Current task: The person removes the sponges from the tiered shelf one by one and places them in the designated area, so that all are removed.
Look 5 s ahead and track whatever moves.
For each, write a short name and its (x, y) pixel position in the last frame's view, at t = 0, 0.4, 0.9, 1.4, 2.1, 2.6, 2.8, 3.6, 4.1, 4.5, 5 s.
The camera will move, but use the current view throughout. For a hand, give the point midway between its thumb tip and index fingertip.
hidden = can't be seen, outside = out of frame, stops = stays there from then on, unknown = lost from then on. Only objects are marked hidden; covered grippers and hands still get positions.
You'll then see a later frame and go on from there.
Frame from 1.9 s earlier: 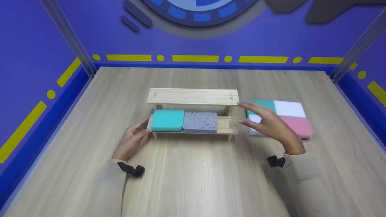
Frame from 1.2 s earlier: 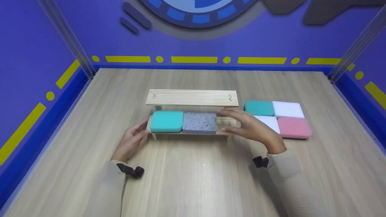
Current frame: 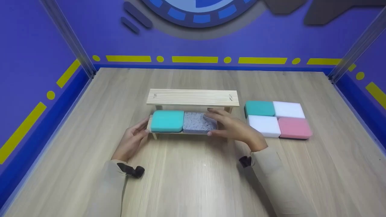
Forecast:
gray speckled sponge: (200, 122) (200, 122) (200, 122) (200, 122) (200, 122) (200, 122) (200, 123) (202, 123) (205, 124) (207, 125) (213, 125)
right hand: (209, 127) (206, 127) (206, 128) (206, 128) (206, 128) (206, 128) (206, 128) (209, 129) (212, 130) (214, 130) (220, 131)

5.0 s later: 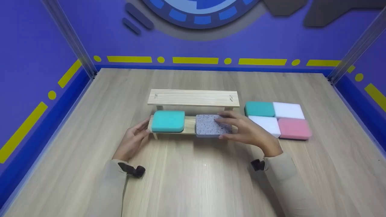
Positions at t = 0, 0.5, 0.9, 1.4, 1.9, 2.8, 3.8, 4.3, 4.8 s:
gray speckled sponge: (213, 125) (219, 126) (224, 127) (230, 127) (235, 128) (244, 130) (251, 133) (255, 133) (261, 136)
right hand: (220, 131) (226, 132) (232, 133) (238, 133) (243, 134) (251, 136) (257, 137) (261, 138) (266, 142)

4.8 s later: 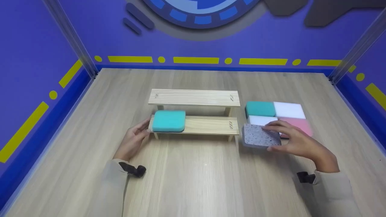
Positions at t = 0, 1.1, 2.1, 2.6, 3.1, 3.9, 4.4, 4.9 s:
gray speckled sponge: (261, 136) (265, 141) stops
right hand: (267, 141) (271, 146) (273, 146) (274, 147) (273, 147) (274, 147) (273, 143) (270, 133)

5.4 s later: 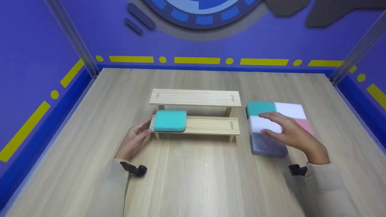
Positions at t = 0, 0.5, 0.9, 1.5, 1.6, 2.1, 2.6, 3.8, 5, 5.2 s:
right hand: (263, 127) (253, 122) (243, 121) (224, 120) (221, 120) (208, 120) (196, 121) (178, 123) (175, 125) (176, 125)

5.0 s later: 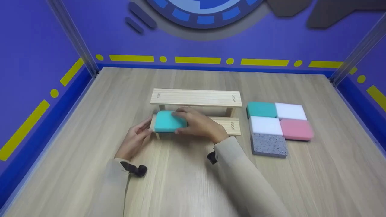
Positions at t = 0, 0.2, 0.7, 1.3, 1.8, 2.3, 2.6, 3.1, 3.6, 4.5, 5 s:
teal sponge: (171, 121) (172, 122) (173, 122) (175, 124) (177, 125) (183, 124) (188, 124) (198, 123) (211, 123) (230, 122) (241, 122)
right hand: (176, 125) (177, 125) (179, 126) (181, 128) (183, 128) (188, 128) (193, 128) (203, 126) (215, 126) (235, 126) (247, 125)

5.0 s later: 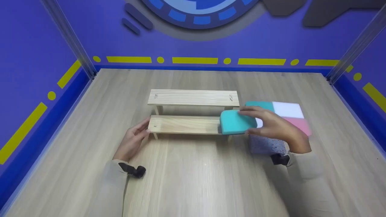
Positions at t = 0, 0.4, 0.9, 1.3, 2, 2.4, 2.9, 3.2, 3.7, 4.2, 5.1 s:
teal sponge: (238, 122) (247, 122) (256, 124) (263, 125) (279, 131) (288, 134) (296, 137) (299, 139) (307, 144) (305, 146) (304, 146)
right hand: (244, 125) (253, 125) (262, 128) (268, 129) (284, 134) (293, 137) (301, 139) (303, 142) (311, 146) (309, 147) (307, 148)

